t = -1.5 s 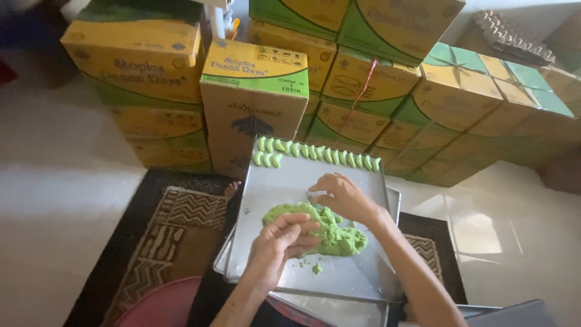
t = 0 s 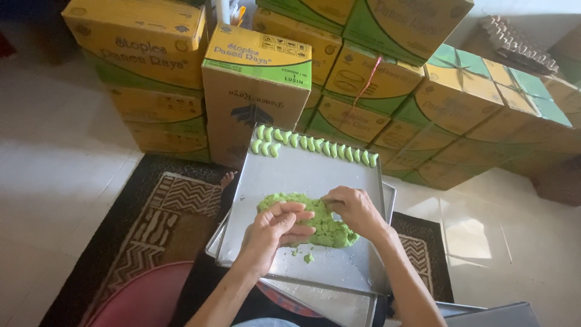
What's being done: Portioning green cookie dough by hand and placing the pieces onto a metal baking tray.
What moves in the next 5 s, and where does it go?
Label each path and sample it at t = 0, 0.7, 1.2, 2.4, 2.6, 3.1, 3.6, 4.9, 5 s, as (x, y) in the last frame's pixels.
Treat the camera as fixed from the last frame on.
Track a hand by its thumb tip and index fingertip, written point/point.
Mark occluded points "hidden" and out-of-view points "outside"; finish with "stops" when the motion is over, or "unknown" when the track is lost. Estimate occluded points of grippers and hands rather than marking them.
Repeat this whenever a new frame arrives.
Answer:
small piece of green cookie dough: (327, 205) (319, 213) (318, 216) (317, 215) (314, 213) (317, 219) stops
left hand: (296, 215)/(304, 208) (320, 218)/(322, 201) (316, 214)/(323, 212) (314, 215)/(317, 212) (317, 213)/(315, 202) (317, 216)/(325, 209) (320, 217)/(330, 210) (313, 210)/(323, 226) (316, 214)/(334, 213)
right hand: (332, 205)/(323, 204) (327, 214)/(323, 204) (323, 218)/(318, 211) (330, 220)/(324, 218) (318, 227)/(318, 209) (322, 222)/(318, 212) stops

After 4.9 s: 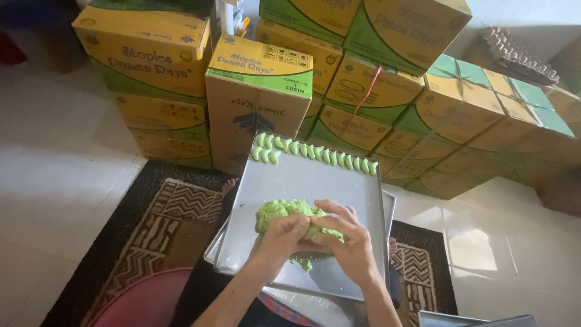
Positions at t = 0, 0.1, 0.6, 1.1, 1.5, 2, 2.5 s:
left hand: (310, 216)/(321, 233) (314, 220)/(331, 220) (312, 217)/(317, 230) (317, 222)/(313, 238) (310, 220)/(317, 233) (311, 225)/(323, 235) (311, 225)/(314, 238)
right hand: (319, 233)/(310, 222) (319, 232)/(314, 221) (318, 233)/(312, 220) (317, 232)/(311, 224) (306, 238)/(308, 218) stops

